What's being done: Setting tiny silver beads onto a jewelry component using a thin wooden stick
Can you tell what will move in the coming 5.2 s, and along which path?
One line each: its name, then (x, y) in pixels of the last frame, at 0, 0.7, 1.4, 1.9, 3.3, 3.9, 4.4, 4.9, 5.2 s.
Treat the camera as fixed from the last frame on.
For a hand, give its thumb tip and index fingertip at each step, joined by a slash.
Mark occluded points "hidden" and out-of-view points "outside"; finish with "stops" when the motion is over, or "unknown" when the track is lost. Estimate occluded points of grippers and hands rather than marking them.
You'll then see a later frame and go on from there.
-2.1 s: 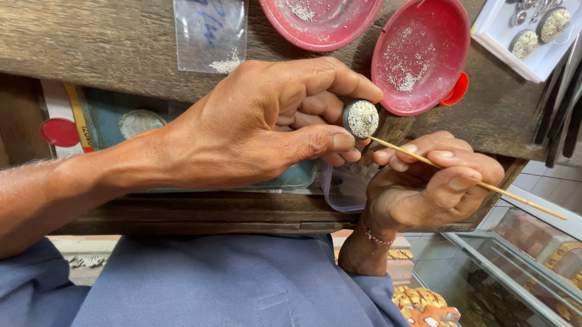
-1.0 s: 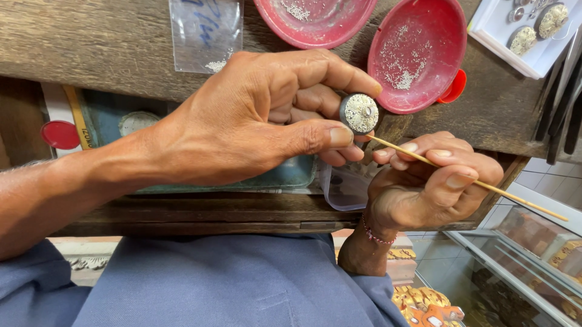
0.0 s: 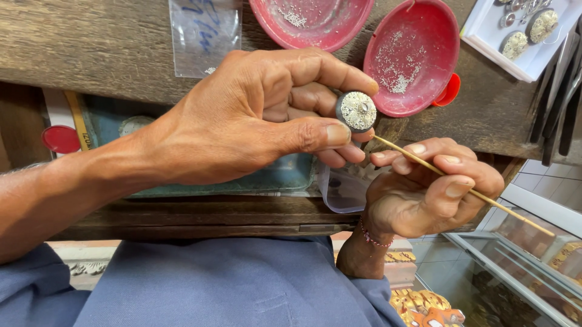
right hand: (470, 179)/(449, 165) (469, 180)/(450, 167) (468, 178)/(449, 165) (457, 179)/(448, 165) (462, 179)/(446, 164) (458, 176)/(443, 166) (458, 177)/(442, 165) (463, 181)/(446, 168) (463, 181)/(446, 165)

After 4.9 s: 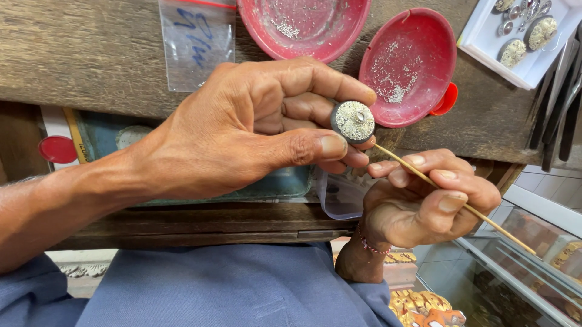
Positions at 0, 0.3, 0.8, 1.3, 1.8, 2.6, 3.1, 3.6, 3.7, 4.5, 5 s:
thin wooden stick: (455, 199) (455, 197) (456, 198) (456, 197) (459, 194) (449, 188) (450, 187) (450, 187) (450, 187) (451, 189) (462, 192)
left hand: (346, 150)/(377, 104) (344, 151)/(375, 106) (344, 150)/(376, 106) (344, 152)/(377, 108) (341, 157)/(374, 112) (336, 157)/(368, 112) (340, 157)/(370, 113) (341, 159)/(369, 114) (340, 158)/(371, 113) (342, 159)/(371, 113) (345, 157)/(375, 111)
right hand: (460, 194)/(443, 179) (460, 194)/(443, 177) (461, 194)/(445, 177) (463, 192)/(445, 177) (469, 199)/(446, 178) (458, 192)/(431, 168) (460, 190)/(430, 165) (458, 191)/(431, 167) (456, 190)/(430, 166) (459, 191)/(431, 170) (474, 192)/(443, 171)

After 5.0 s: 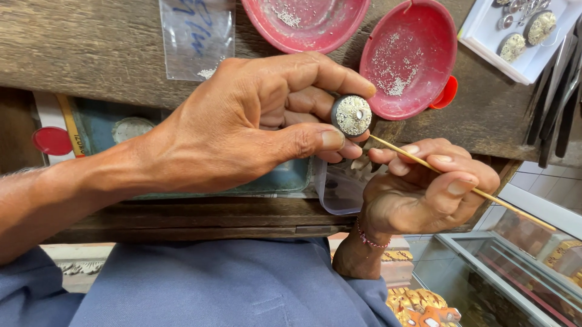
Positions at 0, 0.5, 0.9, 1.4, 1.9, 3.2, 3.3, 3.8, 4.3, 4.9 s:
thin wooden stick: (462, 183) (461, 182) (455, 191) (445, 191) (444, 189) (444, 189) (444, 189) (445, 190) (445, 189) (450, 193)
left hand: (346, 145)/(377, 100) (344, 144)/(376, 99) (341, 147)/(372, 101) (334, 150)/(366, 106) (335, 150)/(367, 105) (336, 150)/(367, 105) (337, 151)/(368, 105) (334, 148)/(366, 106) (334, 148)/(366, 106) (335, 147)/(370, 103)
right hand: (474, 182)/(443, 162) (469, 177)/(440, 161) (466, 192)/(437, 171) (448, 186)/(429, 168) (445, 182)/(428, 166) (448, 181)/(426, 167) (448, 181)/(426, 167) (448, 181)/(425, 166) (448, 181)/(427, 167) (457, 190)/(436, 174)

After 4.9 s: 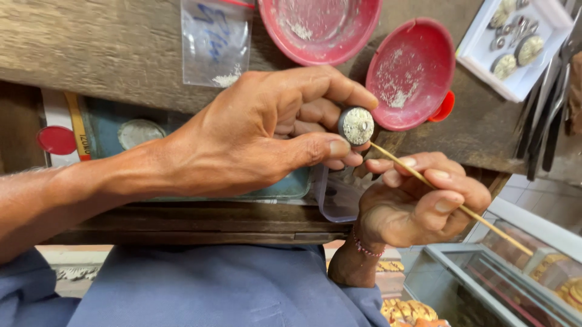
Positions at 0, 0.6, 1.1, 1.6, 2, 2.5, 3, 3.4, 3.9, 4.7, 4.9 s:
round silver beaded ornament on dark base: (356, 125) (356, 118) (354, 115) (353, 110) (352, 116) (354, 118) (361, 116) (358, 121) (360, 120) (371, 116) (377, 110)
thin wooden stick: (451, 198) (451, 203) (440, 204) (443, 205) (448, 204) (509, 200) (549, 165) (540, 158) (537, 154) (537, 156) (511, 173)
left hand: (346, 152)/(380, 111) (346, 138)/(382, 99) (346, 137)/(383, 95) (339, 129)/(382, 87) (347, 149)/(381, 97) (348, 144)/(383, 97) (349, 141)/(366, 99) (346, 142)/(362, 104) (346, 139)/(365, 103) (359, 140)/(382, 96) (366, 136)/(390, 91)
right hand: (458, 195)/(437, 180) (457, 201)/(445, 180) (440, 198)/(434, 180) (442, 201)/(439, 183) (448, 201)/(444, 183) (505, 190)/(499, 169) (548, 143)/(517, 139) (535, 130)/(505, 128) (532, 128)/(503, 127) (563, 148)/(521, 141) (544, 179)/(504, 163)

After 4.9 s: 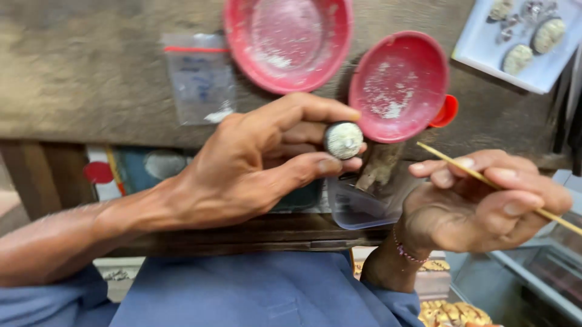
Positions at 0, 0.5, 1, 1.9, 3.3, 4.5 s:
round silver beaded ornament on dark base: (344, 140) (331, 144) (330, 143) (331, 141) (330, 142) (336, 139)
thin wooden stick: (503, 191) (452, 212) (447, 212) (443, 207) (445, 215) (520, 193)
left hand: (335, 166)/(356, 119) (327, 172)/(345, 125) (323, 168)/(346, 124) (322, 166)/(347, 125) (321, 165)/(347, 126) (324, 163)/(348, 117)
right hand: (534, 201)/(499, 178) (452, 207)/(433, 186) (441, 202)/(426, 184) (436, 196)/(424, 181) (435, 200)/(425, 185) (505, 161)/(488, 146)

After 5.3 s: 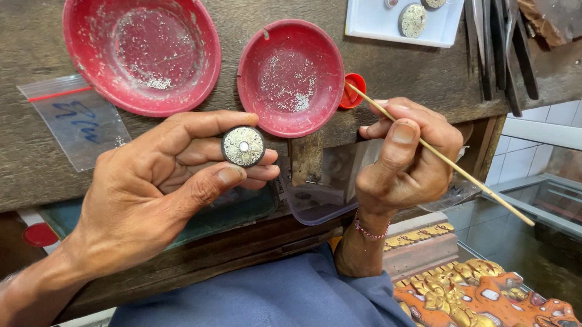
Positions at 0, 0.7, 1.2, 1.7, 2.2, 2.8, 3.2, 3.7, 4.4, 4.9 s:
round silver beaded ornament on dark base: (244, 146) (245, 146) (240, 146) (229, 153) stops
thin wooden stick: (440, 154) (443, 157) (425, 170) (365, 194) (351, 199) (343, 198) (347, 196) stops
left hand: (233, 176)/(250, 120) (236, 176)/(250, 119) (236, 172)/(250, 122) (228, 177)/(239, 129) (223, 181)/(232, 132) stops
right hand: (411, 125)/(397, 112) (423, 129)/(413, 117) (430, 170)/(413, 147) (359, 197)/(352, 169) (342, 195)/(338, 173) (328, 191)/(327, 173) (334, 190)/(334, 172) (331, 190)/(331, 172) (338, 186)/(332, 169) (339, 189)/(337, 172)

